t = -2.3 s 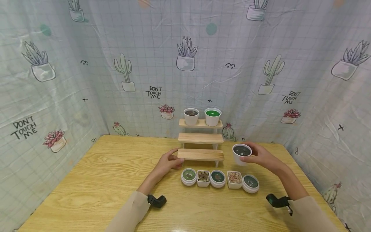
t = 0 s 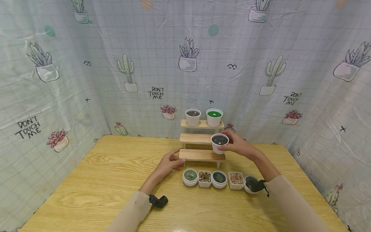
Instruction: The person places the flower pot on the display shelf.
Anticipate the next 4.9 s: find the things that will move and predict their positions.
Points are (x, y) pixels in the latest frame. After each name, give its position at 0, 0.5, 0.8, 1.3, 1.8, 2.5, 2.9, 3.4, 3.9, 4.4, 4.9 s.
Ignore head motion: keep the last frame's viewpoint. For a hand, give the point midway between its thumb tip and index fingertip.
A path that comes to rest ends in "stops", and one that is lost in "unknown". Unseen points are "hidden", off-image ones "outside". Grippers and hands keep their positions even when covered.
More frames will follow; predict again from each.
white round pot with black filling: (220, 143) (214, 141) (212, 140) (207, 136) (202, 134) (198, 133) (196, 133) (194, 133) stops
right hand: (217, 141) (211, 139) (208, 138) (205, 134) (200, 132) (195, 131) (193, 130) (193, 131) (192, 131) (192, 131) (197, 134)

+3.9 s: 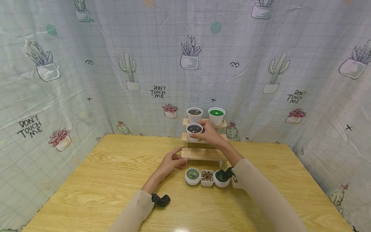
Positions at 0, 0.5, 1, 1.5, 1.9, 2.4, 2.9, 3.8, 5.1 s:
right hand: (194, 130) (194, 130) (199, 133) (207, 136) (215, 140) (226, 149) (239, 158) (251, 175) (252, 183)

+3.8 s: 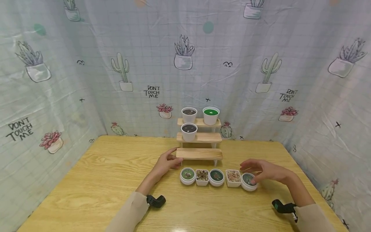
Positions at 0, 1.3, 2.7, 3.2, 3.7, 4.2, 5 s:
low round white pot with blue-gray filling: (249, 182) (250, 181) (250, 177) (250, 176) (249, 173) (245, 168) (232, 154)
right hand: (245, 173) (246, 181) (246, 178) (247, 176) (246, 172) (241, 166) (228, 153)

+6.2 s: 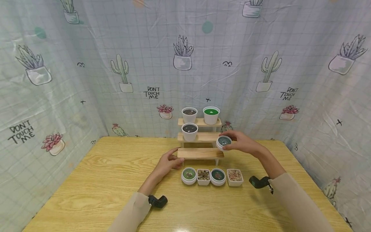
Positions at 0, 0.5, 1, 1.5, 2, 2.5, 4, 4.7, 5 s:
low round white pot with blue-gray filling: (224, 142) (221, 141) (218, 137) (214, 134) (208, 134) (206, 135) stops
right hand: (220, 142) (217, 140) (214, 135) (209, 132) (205, 133) (202, 133) (219, 135) (228, 150) (229, 157)

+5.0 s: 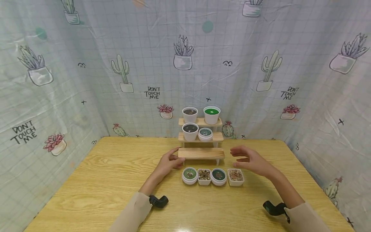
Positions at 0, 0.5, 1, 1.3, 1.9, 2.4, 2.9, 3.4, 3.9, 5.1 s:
white square pot with pinkish pebbles: (235, 177) (235, 177) (235, 177) (235, 177) (235, 177) (236, 177) (235, 176) (234, 174) (234, 173) (233, 159)
right hand: (230, 157) (233, 165) (233, 170) (233, 172) (233, 178) (233, 177) (233, 176) (232, 174) (232, 173) (230, 159)

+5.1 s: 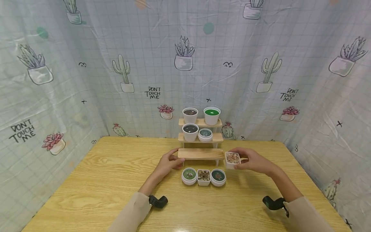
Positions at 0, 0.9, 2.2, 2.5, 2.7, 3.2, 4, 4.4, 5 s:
white square pot with pinkish pebbles: (232, 160) (227, 151) (222, 139) (222, 136) (222, 134) (220, 133) stops
right hand: (230, 160) (224, 150) (220, 138) (219, 136) (219, 133) (219, 131) (218, 131) (218, 131) (226, 133)

